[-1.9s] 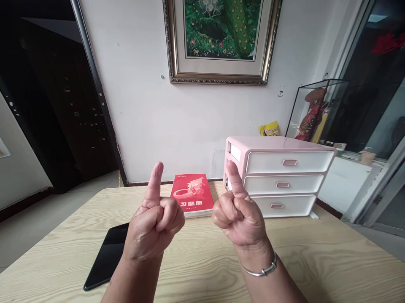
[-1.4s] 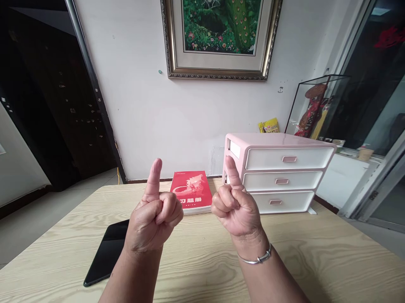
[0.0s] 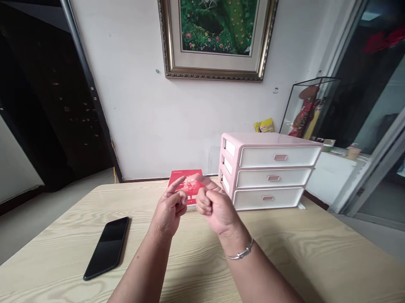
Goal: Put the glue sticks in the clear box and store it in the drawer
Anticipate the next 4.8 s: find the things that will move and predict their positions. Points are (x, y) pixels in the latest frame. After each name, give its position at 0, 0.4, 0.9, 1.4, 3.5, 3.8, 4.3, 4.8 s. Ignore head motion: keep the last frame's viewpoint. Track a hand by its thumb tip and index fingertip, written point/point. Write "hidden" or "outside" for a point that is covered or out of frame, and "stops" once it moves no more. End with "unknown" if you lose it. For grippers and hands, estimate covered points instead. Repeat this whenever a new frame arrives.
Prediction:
white drawer with pink handle: (268, 198) (268, 198) (268, 198) (267, 200) (291, 228) stops
clear plastic box: hidden hidden hidden hidden (256, 209) (256, 207) (268, 203) (295, 232)
left hand: (184, 200)/(185, 179) (185, 229)/(187, 215) (190, 242)/(194, 239) (189, 240)/(194, 239) (190, 242)/(196, 243) stops
right hand: (202, 196)/(195, 179) (228, 218)/(227, 208) (264, 197)/(264, 202) (265, 194)/(261, 196) (252, 190)/(256, 189) (257, 209)/(256, 200) (275, 208)/(263, 189) (321, 261)/(287, 215)

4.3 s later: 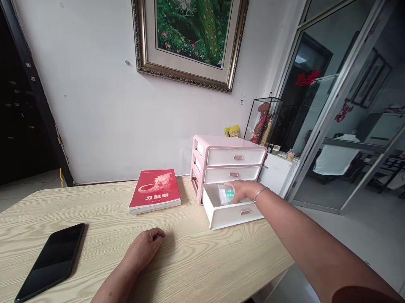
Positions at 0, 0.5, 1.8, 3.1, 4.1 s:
clear plastic box: (228, 194) (244, 214) (213, 225) (208, 235) (207, 237)
left hand: (159, 239)/(164, 238) (159, 239)/(164, 239) (167, 237)/(173, 228) (200, 251)/(203, 233) (201, 254)/(201, 234)
right hand: (233, 198)/(225, 184) (258, 231)/(240, 202) (217, 245)/(205, 217) (220, 245)/(223, 241) (218, 237)/(217, 244)

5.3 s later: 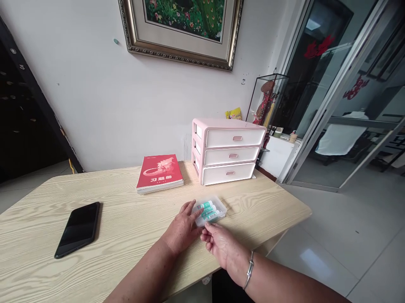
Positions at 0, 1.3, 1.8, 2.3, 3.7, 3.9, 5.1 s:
green and white glue stick: (211, 216) (207, 222) stops
green and white glue stick: (208, 210) (204, 215) (202, 216) (201, 217) (202, 212) (202, 211) (167, 198)
green and white glue stick: (206, 205) (202, 207) (201, 210) (201, 210) (199, 205) (200, 204) (166, 192)
left hand: (202, 229)/(204, 209) (194, 194)/(194, 199) (191, 200)/(189, 198) (189, 208)/(192, 205) (203, 218)/(198, 202) (200, 215)/(197, 200) (169, 201)/(167, 189)
right hand: (206, 222)/(206, 226) (217, 222)/(209, 218) (215, 215)/(209, 211) (210, 217)/(207, 214) (206, 202)/(200, 200) (207, 201)/(199, 199) (210, 230)/(204, 225)

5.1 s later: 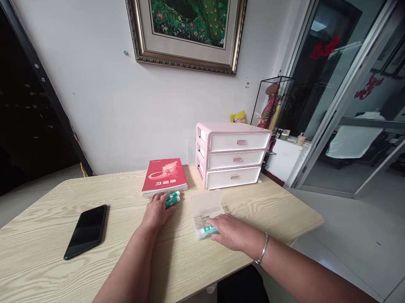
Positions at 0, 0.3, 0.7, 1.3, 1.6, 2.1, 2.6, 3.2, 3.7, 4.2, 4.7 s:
clear plastic box: (208, 220) (208, 220) (208, 220) (208, 220) (208, 220) (223, 213) (240, 208) (236, 208) stops
green and white glue stick: (208, 231) (208, 230) (208, 227) (167, 222) (162, 218) (170, 209) (170, 209) (172, 211) (168, 202) (179, 212) (175, 213)
left hand: (173, 206)/(171, 193) (169, 201)/(166, 194) (169, 202)/(168, 200) (144, 199)/(145, 197) (150, 200)/(152, 198) (160, 202)/(161, 200) (165, 209)/(167, 202) (172, 213)/(170, 208) (174, 203)/(171, 200) (183, 215)/(183, 209) (180, 210)/(179, 214)
right hand: (215, 237)/(208, 231) (213, 239)/(208, 229) (209, 236)/(208, 225) (172, 226)/(171, 223) (170, 223)/(165, 216) (212, 225)/(211, 228) (215, 214)/(210, 209) (184, 202)/(180, 199) (172, 209)/(169, 203) (181, 198)/(180, 206) (192, 193)/(186, 195)

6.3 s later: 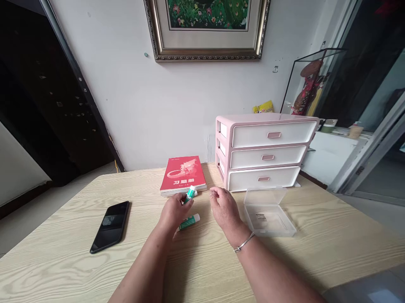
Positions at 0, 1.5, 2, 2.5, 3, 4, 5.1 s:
green and white glue stick: (188, 222) (188, 222) (188, 222) (188, 222) (188, 222) (188, 222) (185, 243)
green and white glue stick: hidden (196, 225) (205, 212) (198, 223) (183, 202) (195, 212) (182, 233)
green and white glue stick: (194, 194) (194, 194) (194, 194) (194, 194) (194, 194) (192, 201) (163, 191)
white glue stick cap: hidden hidden hidden hidden (215, 190) (209, 204) (214, 208)
right hand: (213, 191)/(209, 190) (207, 207)/(200, 208) (211, 199)/(205, 199) (204, 211)/(197, 214) (216, 190)/(214, 188) (210, 206)/(208, 203) (185, 226)/(191, 229)

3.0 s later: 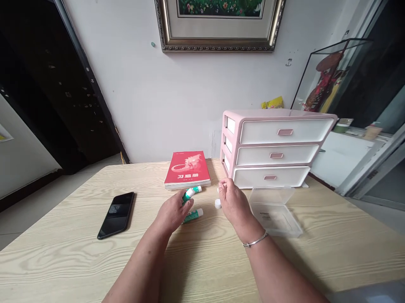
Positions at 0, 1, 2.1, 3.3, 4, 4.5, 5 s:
green and white glue stick: (192, 215) (192, 215) (189, 237) (202, 231) stops
green and white glue stick: (187, 197) (199, 207) (186, 226) hidden (193, 223) stops
green and white glue stick: (196, 189) (196, 197) (163, 186) (210, 211) (178, 196) (190, 209) (194, 213)
white glue stick cap: (220, 187) (213, 200) (218, 205) (218, 205) (218, 205) hidden hidden
white glue stick cap: hidden hidden hidden hidden (224, 193) (214, 211) (218, 202)
left hand: (193, 199)/(192, 197) (194, 199)/(194, 195) (177, 185)/(177, 183) (213, 213)/(210, 216) (189, 195)/(190, 200) (191, 211)/(194, 208) (192, 211)/(193, 207)
right hand: (221, 186)/(219, 185) (213, 202)/(212, 199) (188, 220)/(194, 223) (213, 198)/(207, 197) (227, 185)/(222, 184) (214, 213)/(207, 209) (224, 200)/(217, 194)

